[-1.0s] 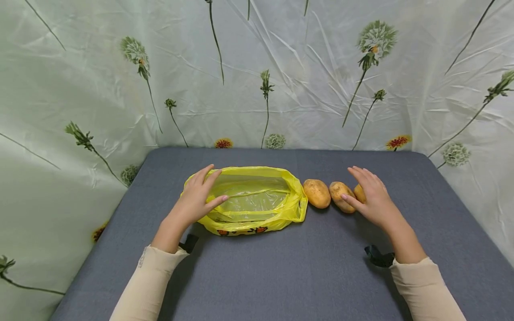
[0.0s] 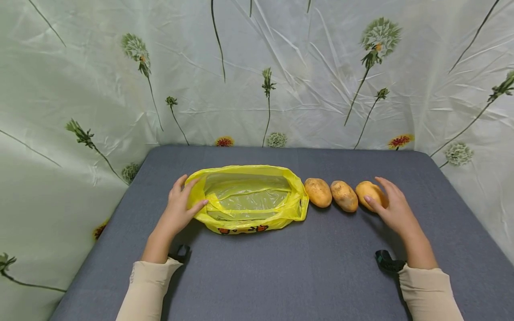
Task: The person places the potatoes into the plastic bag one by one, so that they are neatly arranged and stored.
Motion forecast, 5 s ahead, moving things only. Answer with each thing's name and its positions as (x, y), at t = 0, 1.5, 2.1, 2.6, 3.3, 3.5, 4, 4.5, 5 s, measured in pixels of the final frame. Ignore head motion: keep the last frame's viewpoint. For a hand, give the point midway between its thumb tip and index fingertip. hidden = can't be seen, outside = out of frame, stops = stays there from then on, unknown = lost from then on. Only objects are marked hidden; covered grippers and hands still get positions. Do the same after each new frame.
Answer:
yellow potato: (370, 195) (373, 192) (367, 187) (353, 180) (320, 174) (311, 174) (290, 178) (273, 184) (257, 188)
right hand: (370, 188) (374, 191) (368, 186) (355, 181) (320, 175) (311, 175) (290, 179) (271, 184) (254, 188)

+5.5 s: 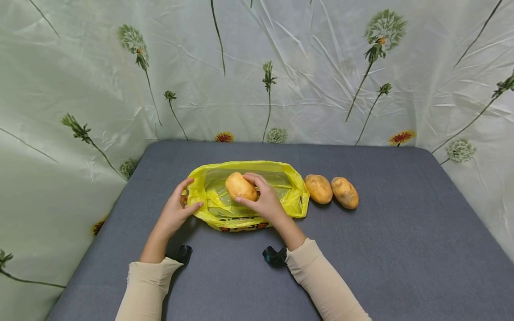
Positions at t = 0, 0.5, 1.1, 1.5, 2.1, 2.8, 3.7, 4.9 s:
yellow potato: (241, 188) (230, 192) (221, 197) stops
right hand: (237, 189) (224, 192) (215, 197) (218, 193) (245, 178) (295, 176) (341, 184) (346, 187)

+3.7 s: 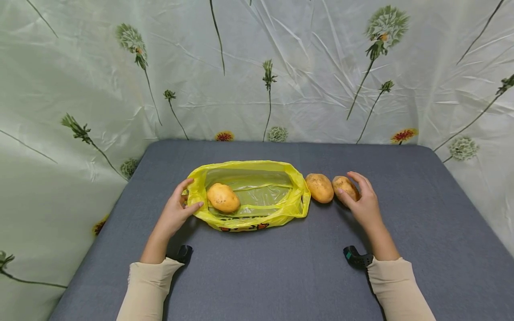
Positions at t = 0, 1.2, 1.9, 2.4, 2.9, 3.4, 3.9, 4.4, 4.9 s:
potato with dark patches: (345, 191) (347, 189) (348, 186) (345, 183) (335, 178) (318, 172) (292, 174) (273, 178) (258, 184)
right hand: (342, 183) (347, 186) (349, 183) (346, 181) (335, 175) (316, 170) (290, 172) (269, 176) (252, 182)

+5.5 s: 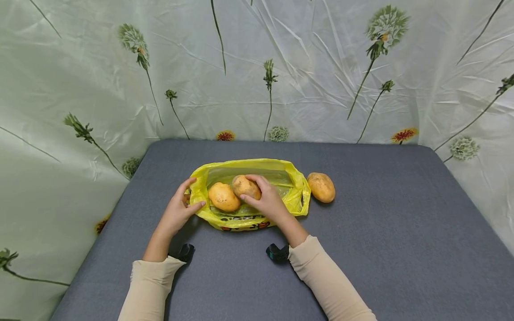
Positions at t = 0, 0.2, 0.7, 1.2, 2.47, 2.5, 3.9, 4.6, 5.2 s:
right hand: (240, 186) (239, 186) (242, 188) (245, 186) (274, 176) (276, 176) (318, 175) (320, 179) (319, 180)

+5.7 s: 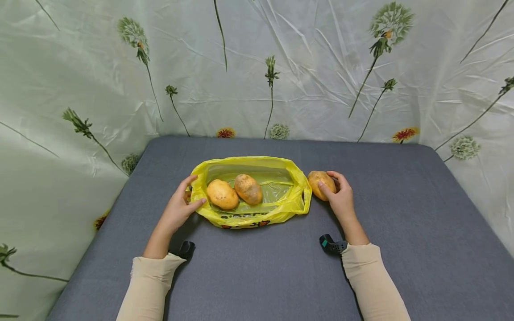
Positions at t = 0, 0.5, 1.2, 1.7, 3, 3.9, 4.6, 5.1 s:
golden-brown potato: (322, 185) (324, 182) (326, 178) (325, 175) (295, 177) (276, 179) (274, 183) (274, 186)
right hand: (322, 178) (326, 176) (329, 172) (329, 170) (294, 173) (274, 175) (270, 178) (271, 178)

